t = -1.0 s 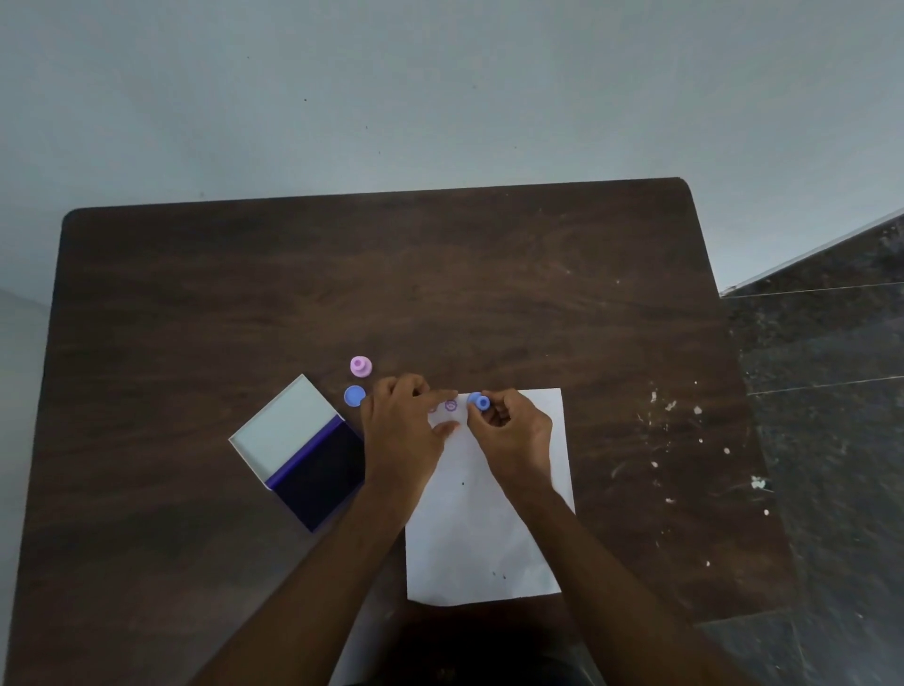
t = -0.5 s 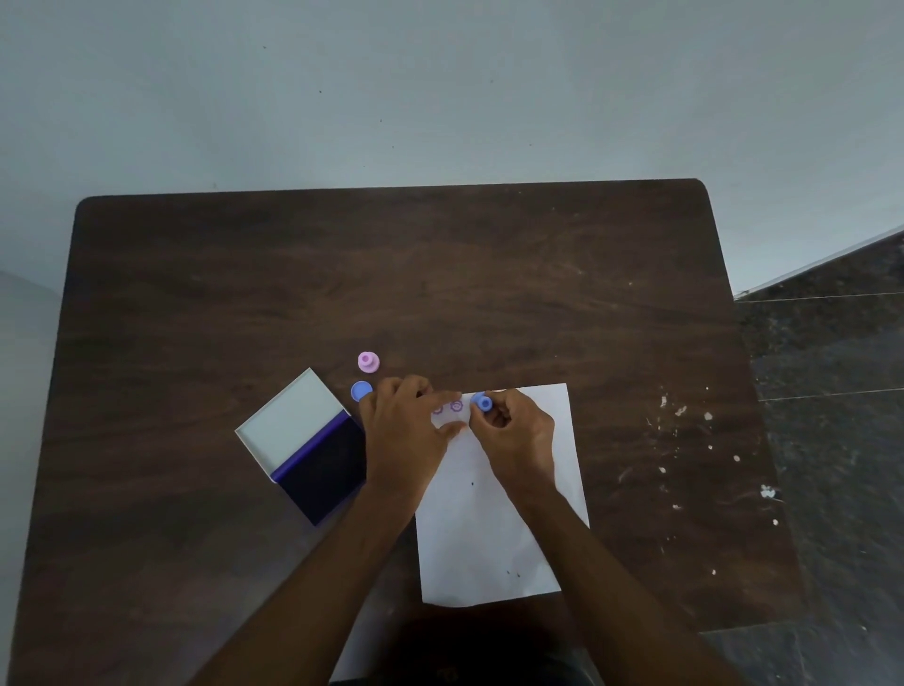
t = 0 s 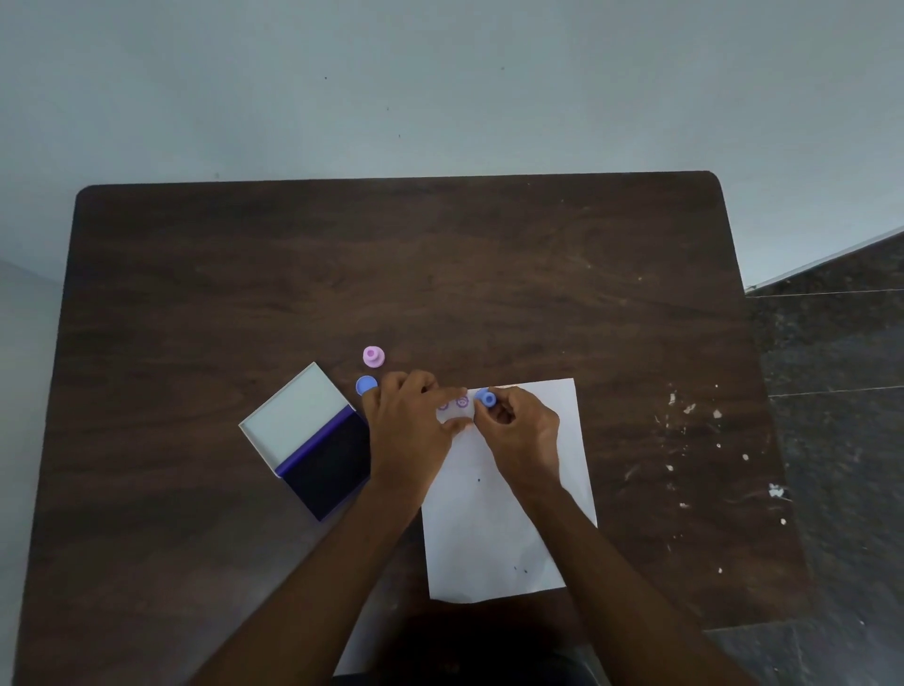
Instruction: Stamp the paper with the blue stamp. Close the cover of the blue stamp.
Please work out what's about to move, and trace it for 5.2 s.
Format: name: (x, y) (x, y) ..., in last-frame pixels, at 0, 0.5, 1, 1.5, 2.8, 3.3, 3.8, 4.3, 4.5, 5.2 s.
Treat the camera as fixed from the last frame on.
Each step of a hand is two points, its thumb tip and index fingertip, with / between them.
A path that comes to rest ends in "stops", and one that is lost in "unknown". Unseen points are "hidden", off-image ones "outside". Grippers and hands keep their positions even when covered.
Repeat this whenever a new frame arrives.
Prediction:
blue stamp: (486, 397) (485, 397) (485, 398) (493, 384) (444, 374) (411, 385) (408, 384) (402, 388) (397, 380) (385, 375)
round blue stamp cap: (366, 385) (366, 385) (366, 385) (366, 385) (364, 380) (371, 381) (397, 382) (392, 387) (386, 380) hidden
left hand: (464, 417)/(436, 402) (467, 415)/(438, 398) (462, 430)/(439, 410) (469, 415)/(447, 393) (370, 385)/(357, 376) (383, 392)/(380, 351) (402, 393)/(384, 352) (389, 397)/(388, 378) (392, 395)/(377, 346) (331, 412)/(323, 388)
right hand: (477, 404)/(490, 397) (471, 400)/(484, 399) (470, 399)/(485, 400) (481, 384)/(494, 390) (449, 384)/(430, 375) (421, 384)/(409, 375) (415, 386)/(411, 366) (409, 389)/(402, 374) (409, 383)/(401, 371) (375, 384)/(390, 374)

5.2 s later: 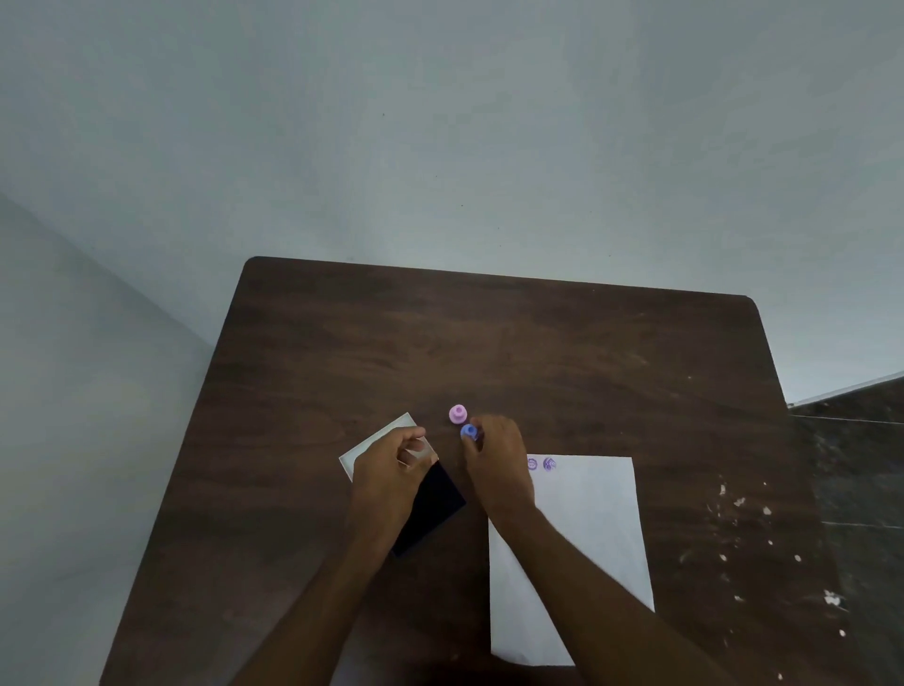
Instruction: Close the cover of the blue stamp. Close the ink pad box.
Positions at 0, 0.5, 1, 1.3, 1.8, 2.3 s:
ink pad box with hinged lid: (407, 481) (407, 481) (387, 490) (393, 490) (400, 500) (402, 499)
left hand: (430, 454)/(425, 433) (360, 469)/(359, 459) (348, 497)/(352, 479) (339, 497)/(349, 482) (348, 513)/(350, 495) (355, 512)/(348, 494)
right hand: (461, 438)/(472, 431) (443, 454)/(451, 435) (420, 446)/(413, 427) (441, 429)/(424, 429) (457, 452)/(450, 465) (453, 458)/(454, 470)

